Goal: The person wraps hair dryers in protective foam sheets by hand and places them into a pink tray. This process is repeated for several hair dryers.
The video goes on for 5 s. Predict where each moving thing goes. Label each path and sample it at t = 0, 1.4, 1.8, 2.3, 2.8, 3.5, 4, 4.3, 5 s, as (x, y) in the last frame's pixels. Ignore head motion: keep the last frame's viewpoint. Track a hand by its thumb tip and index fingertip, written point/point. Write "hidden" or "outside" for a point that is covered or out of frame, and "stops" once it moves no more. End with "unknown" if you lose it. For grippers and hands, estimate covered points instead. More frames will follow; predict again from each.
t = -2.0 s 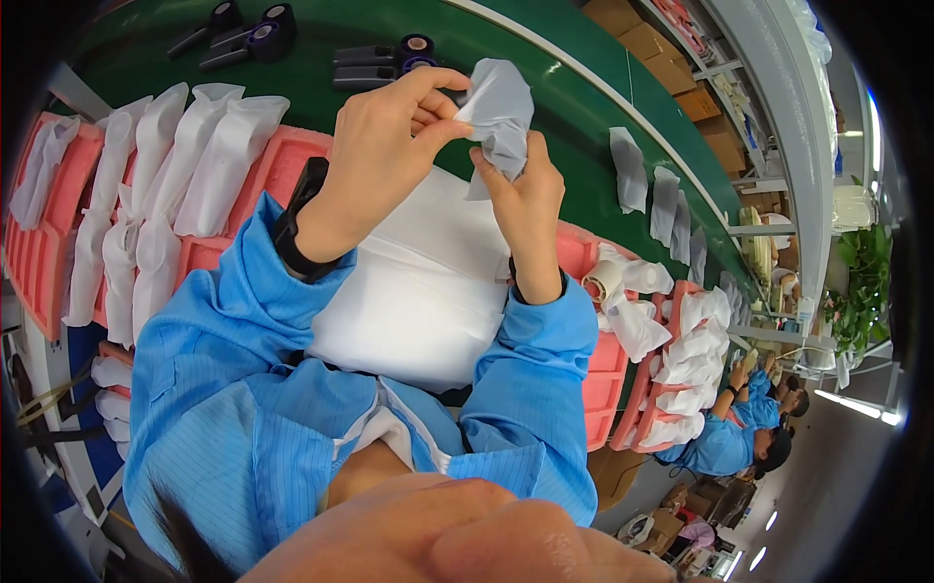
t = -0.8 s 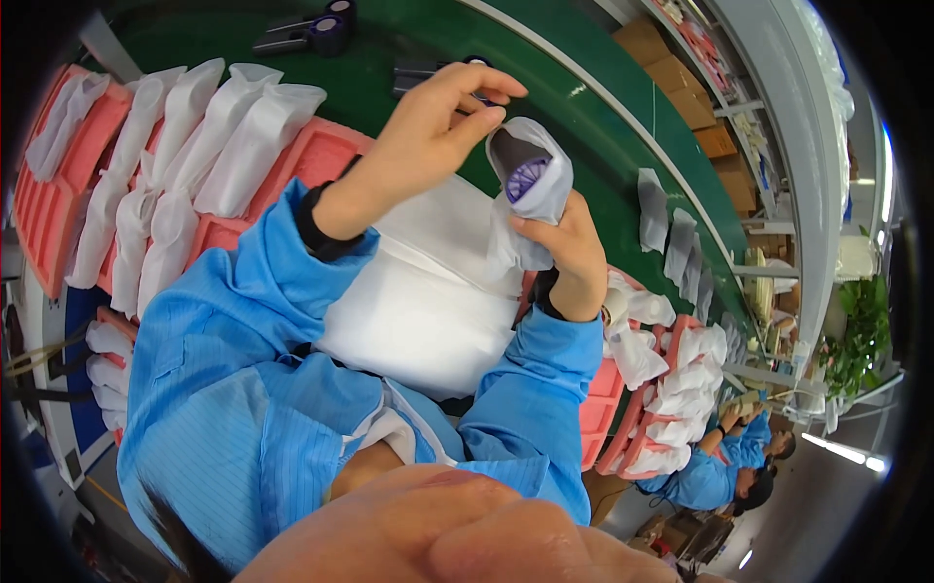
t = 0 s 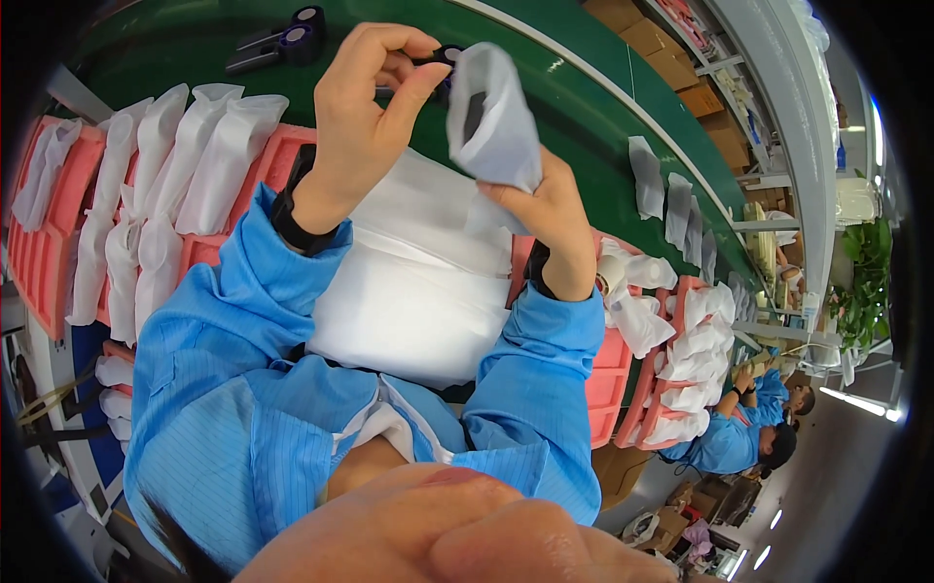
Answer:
dark hair dryer with purple ring: (493, 128) hidden (605, 138) stops
white foam sleeve: (493, 128) hidden (605, 140) stops
dark hair dryer with purple ring: hidden (504, 103) (601, 174) (540, 153) (484, 157) (484, 132) (495, 112) (512, 116) (564, 108)
white foam sleeve: hidden (442, 214) (452, 177) (466, 129) (480, 129) (473, 106) (496, 103) (513, 110) (563, 104)
left hand: (450, 82)/(437, 67) (487, 212)/(482, 206) (481, 150)/(472, 150) (461, 98)/(460, 104) (469, 126)/(486, 109) (482, 159)/(509, 91) (455, 117)/(451, 79) (473, 114)/(462, 95) (485, 236)/(485, 219)
right hand: (479, 193)/(483, 153) (511, 120)/(540, 81) (616, 195)/(659, 158) (529, 174)/(576, 130) (473, 165)/(487, 107) (470, 172)/(530, 118) (480, 151)/(503, 121) (481, 150)/(499, 127) (555, 119)/(578, 107)

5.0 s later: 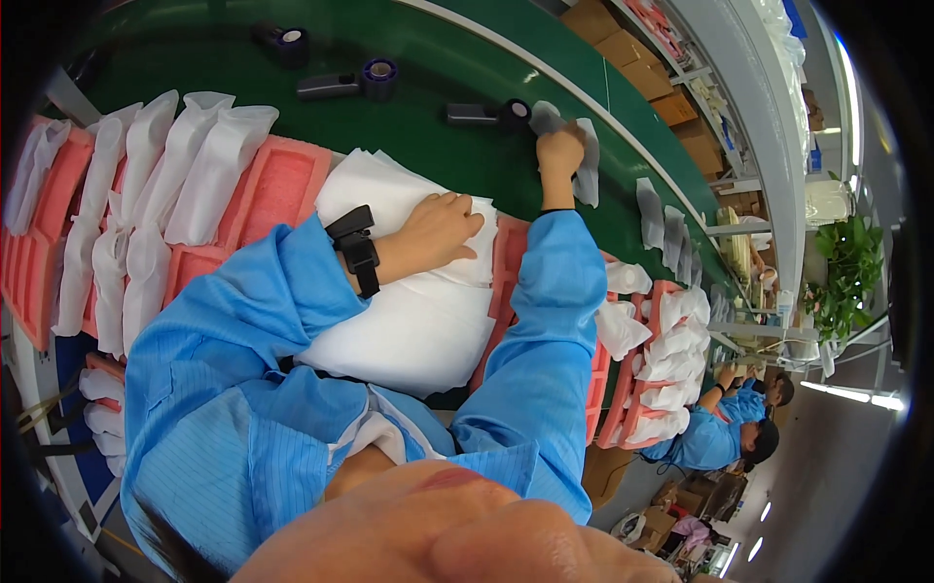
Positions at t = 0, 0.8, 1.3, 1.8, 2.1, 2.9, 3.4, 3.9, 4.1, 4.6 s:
dark hair dryer with purple ring: (549, 124) (604, 179) stops
white foam sleeve: (547, 120) (611, 186) stops
dark hair dryer with purple ring: (493, 114) (602, 196) (564, 189) (470, 178) (483, 173) (456, 132) (475, 123) (498, 126) (483, 139) (476, 151)
white foam sleeve: hidden (451, 199) (478, 146) (461, 135) (465, 143) (451, 106) (486, 118) (490, 116) (474, 137) (468, 145)
left hand: (470, 249)/(470, 232) (476, 184)/(468, 178) (465, 137)/(465, 138) (462, 123)/(467, 117) (461, 127)/(470, 111) (469, 162)/(485, 104) (473, 137)/(458, 85) (472, 146)/(458, 128) (457, 117)/(439, 105) (444, 98)/(432, 91)
right hand: (538, 134)/(561, 122) (617, 200)/(646, 168) (549, 206)/(603, 164) (463, 196)/(472, 131) (463, 190)/(498, 119) (471, 175)/(514, 139) (471, 172)/(494, 146) (470, 171)/(493, 147) (468, 183)/(483, 150) (490, 190)/(485, 163)

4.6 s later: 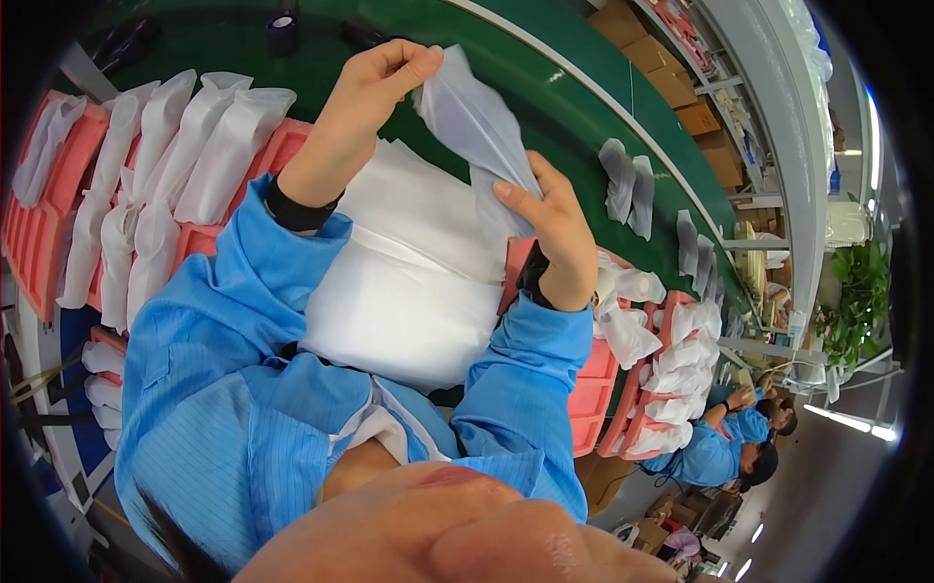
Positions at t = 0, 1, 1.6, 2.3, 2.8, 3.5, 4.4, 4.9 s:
dark hair dryer with purple ring: (485, 138) (605, 157) stops
white foam sleeve: (479, 134) (600, 156) stops
dark hair dryer with purple ring: (365, 35) (414, 52) (574, 176) (562, 196) (495, 170) (483, 134) (496, 120) (507, 123)
white foam sleeve: hidden hidden (447, 217) (500, 177) (489, 128) (482, 105) (496, 117) (505, 123)
left hand: (455, 86)/(444, 79) (479, 247)/(483, 226) (482, 226)/(479, 217) (489, 152)/(487, 155) (490, 151)/(504, 138) (485, 156)/(508, 106) (474, 116)/(457, 99) (465, 106)/(457, 97)
right hand: (500, 180)/(496, 154) (402, 72)/(435, 53) (598, 222)/(617, 160) (563, 230)/(567, 165) (479, 182)/(509, 106) (482, 166)/(527, 120) (469, 160)/(484, 135) (503, 156)/(509, 148)

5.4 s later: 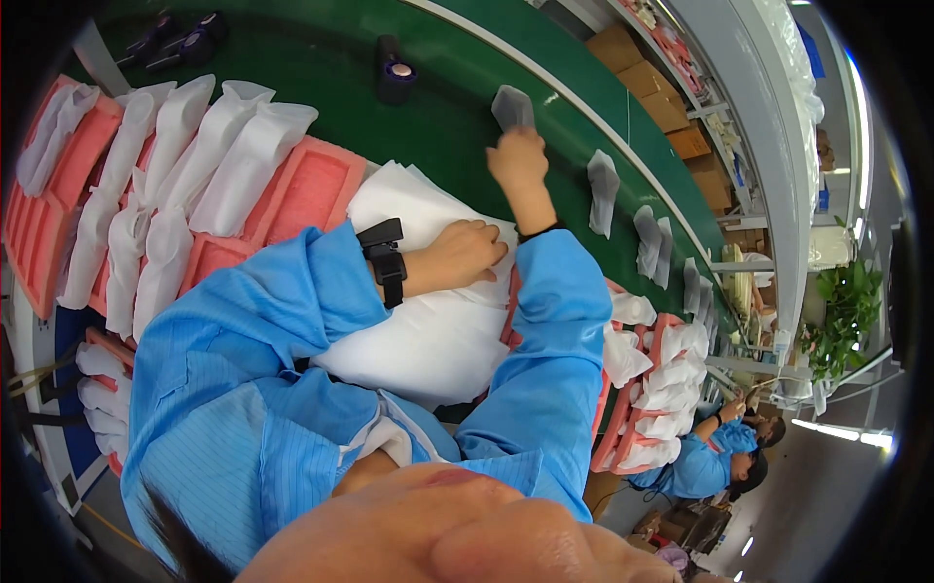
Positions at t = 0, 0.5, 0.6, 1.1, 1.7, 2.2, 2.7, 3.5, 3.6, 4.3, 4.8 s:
dark hair dryer with purple ring: (514, 114) (540, 139) stops
white foam sleeve: (514, 111) (540, 141) stops
dark hair dryer with purple ring: (394, 71) (430, 78) (452, 90) (597, 246) (589, 250) (575, 221) (577, 221) (575, 195) (583, 193) (550, 142) (423, 120)
white foam sleeve: hidden hidden hidden (479, 257) (550, 225) (554, 184) (555, 200) (563, 183) (574, 184) (550, 143) (409, 120)
left hand: (488, 280)/(492, 256) (506, 268)/(510, 251) (490, 285)/(495, 265) (494, 261)/(493, 253) (518, 193)/(510, 196) (519, 203)/(523, 200) (516, 208)/(541, 171) (517, 185)/(512, 164) (513, 182)/(507, 168) (494, 283)/(492, 261) (483, 262)/(485, 246)
right hand: (488, 151)/(513, 135) (423, 95)/(453, 76) (451, 109)/(466, 82) (601, 286)/(616, 228) (559, 270)/(564, 206) (500, 221)/(540, 154) (491, 212)/(538, 164) (494, 201)/(523, 186) (494, 197)/(524, 185) (524, 171)/(550, 161) (306, 74)/(318, 48)

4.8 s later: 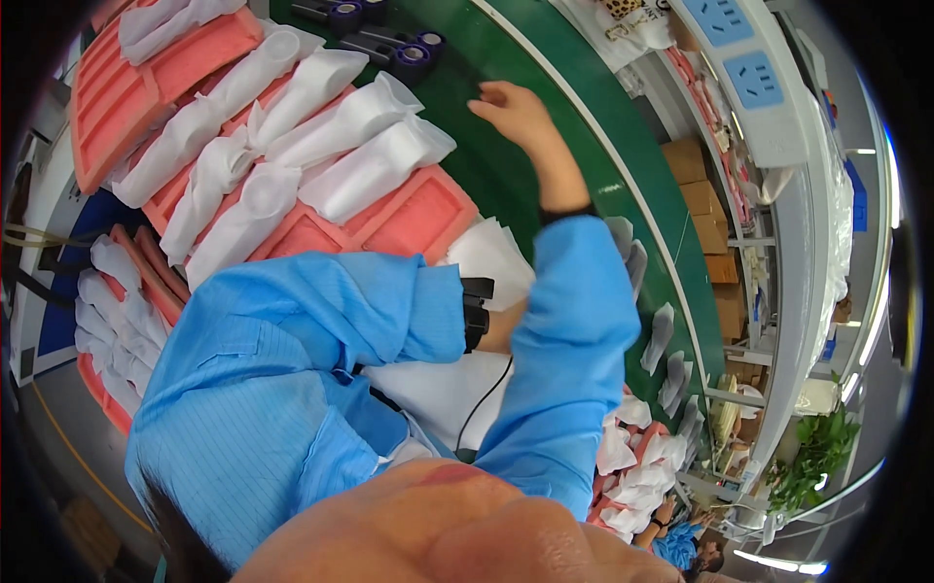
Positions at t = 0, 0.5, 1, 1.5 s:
dark hair dryer with purple ring: (395, 57) (432, 72) (663, 286) (669, 385)
white foam sleeve: hidden hidden (525, 306) (561, 320)
left hand: (530, 337)/(537, 324) (519, 309)/(524, 302) (540, 345)/(542, 344) (581, 318)/(579, 315)
right hand: (466, 106)/(481, 86) (428, 87)/(466, 73) (666, 304)/(692, 274) (647, 398)/(682, 371)

